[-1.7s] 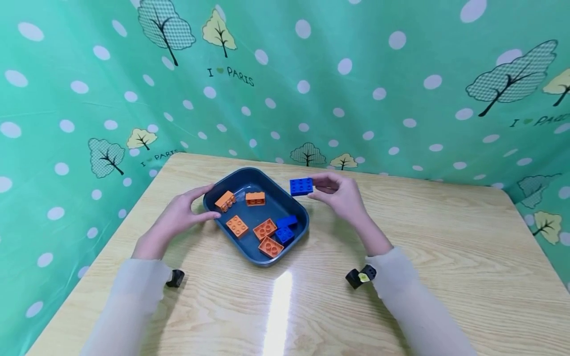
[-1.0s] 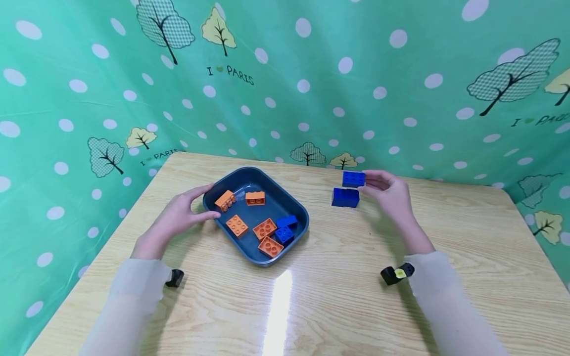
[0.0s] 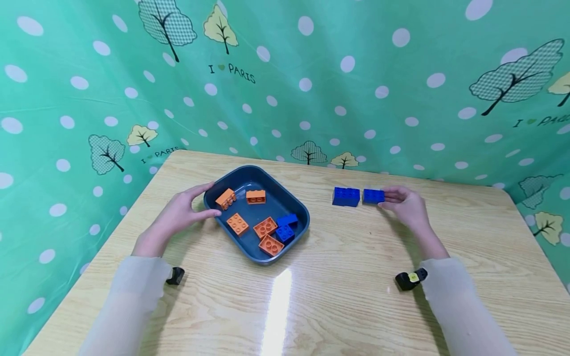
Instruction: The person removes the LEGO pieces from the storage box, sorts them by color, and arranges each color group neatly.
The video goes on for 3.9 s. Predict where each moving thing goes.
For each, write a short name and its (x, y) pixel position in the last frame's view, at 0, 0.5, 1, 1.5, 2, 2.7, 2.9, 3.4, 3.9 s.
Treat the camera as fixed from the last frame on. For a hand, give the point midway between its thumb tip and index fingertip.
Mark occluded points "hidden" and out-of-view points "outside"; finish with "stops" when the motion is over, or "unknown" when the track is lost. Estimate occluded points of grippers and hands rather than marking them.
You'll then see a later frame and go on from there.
tall blue LEGO brick: (285, 232) (285, 232) (285, 232) (285, 232) (285, 232) (283, 232) (279, 231) (253, 231) (248, 236)
right hand: (380, 197) (375, 201) (374, 200) (371, 191) (318, 205) (278, 232) (273, 233) (248, 232) (248, 236)

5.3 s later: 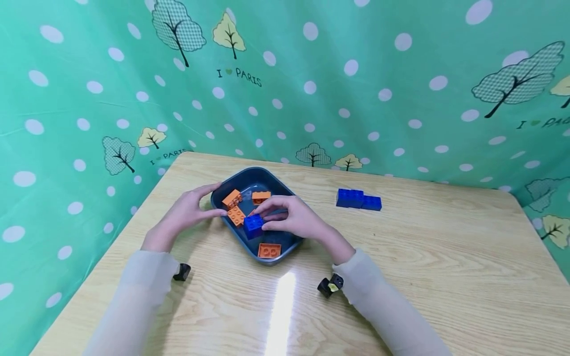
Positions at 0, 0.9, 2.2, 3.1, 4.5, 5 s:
tall blue LEGO brick: (253, 225) (292, 207) (372, 182) (393, 189) (388, 202) (388, 202)
right hand: (254, 221) (296, 202) (384, 180) (405, 187) (395, 198) (401, 191)

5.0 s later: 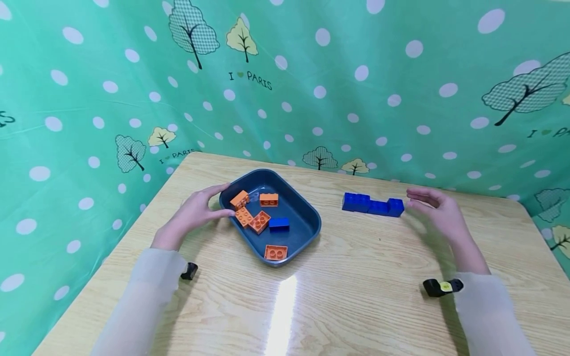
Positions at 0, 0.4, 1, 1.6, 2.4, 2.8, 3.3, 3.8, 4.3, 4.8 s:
blue LEGO brick: (279, 223) (279, 223) (279, 223) (279, 223) (267, 234) (262, 230) (261, 226) (265, 216) (282, 207) (303, 199)
right hand: (408, 196) (396, 187) (337, 190) (283, 208) (271, 232) (265, 229) (264, 223) (269, 214) (288, 207) (309, 199)

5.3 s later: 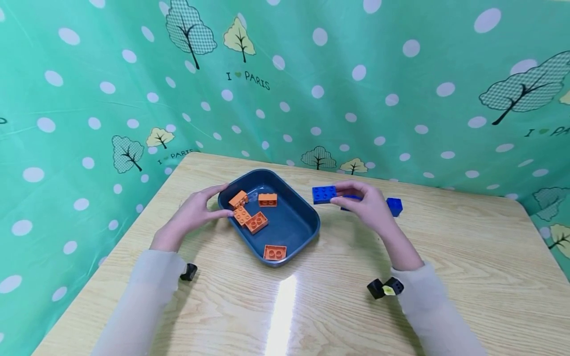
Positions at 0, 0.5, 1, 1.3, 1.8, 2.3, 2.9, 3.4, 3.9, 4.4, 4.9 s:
blue LEGO brick: (324, 194) (357, 187) (389, 186) (405, 189) (415, 198) (414, 205) (410, 211) stops
right hand: (331, 194) (364, 186) (400, 187) (415, 190) (425, 199) (423, 206) (418, 209) (417, 209) (414, 200) (394, 188) (362, 185)

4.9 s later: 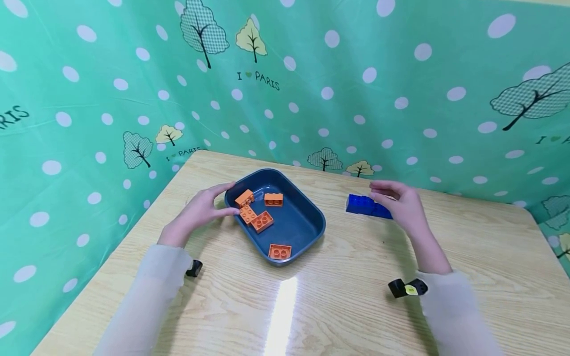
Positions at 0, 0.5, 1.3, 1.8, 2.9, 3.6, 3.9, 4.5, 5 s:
right hand: (369, 187) (340, 190) (287, 198) (265, 207) (262, 228) (261, 225) (263, 222) (258, 217) (258, 222)

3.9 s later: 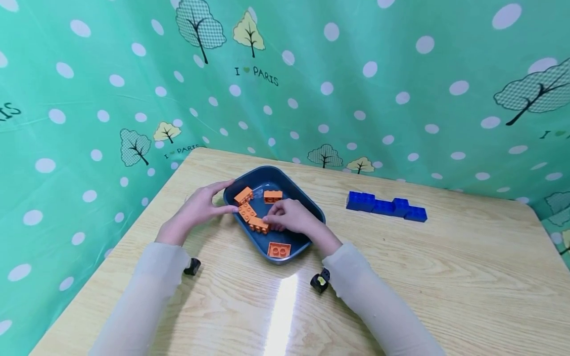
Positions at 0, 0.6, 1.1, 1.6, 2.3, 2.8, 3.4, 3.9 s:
orange LEGO brick: (258, 225) (259, 224) (261, 227) (262, 229) (269, 214) (303, 203) (332, 201) (344, 207)
right hand: (262, 220) (257, 215) (257, 220) (260, 227) (268, 211) (305, 200) (335, 201) (348, 206)

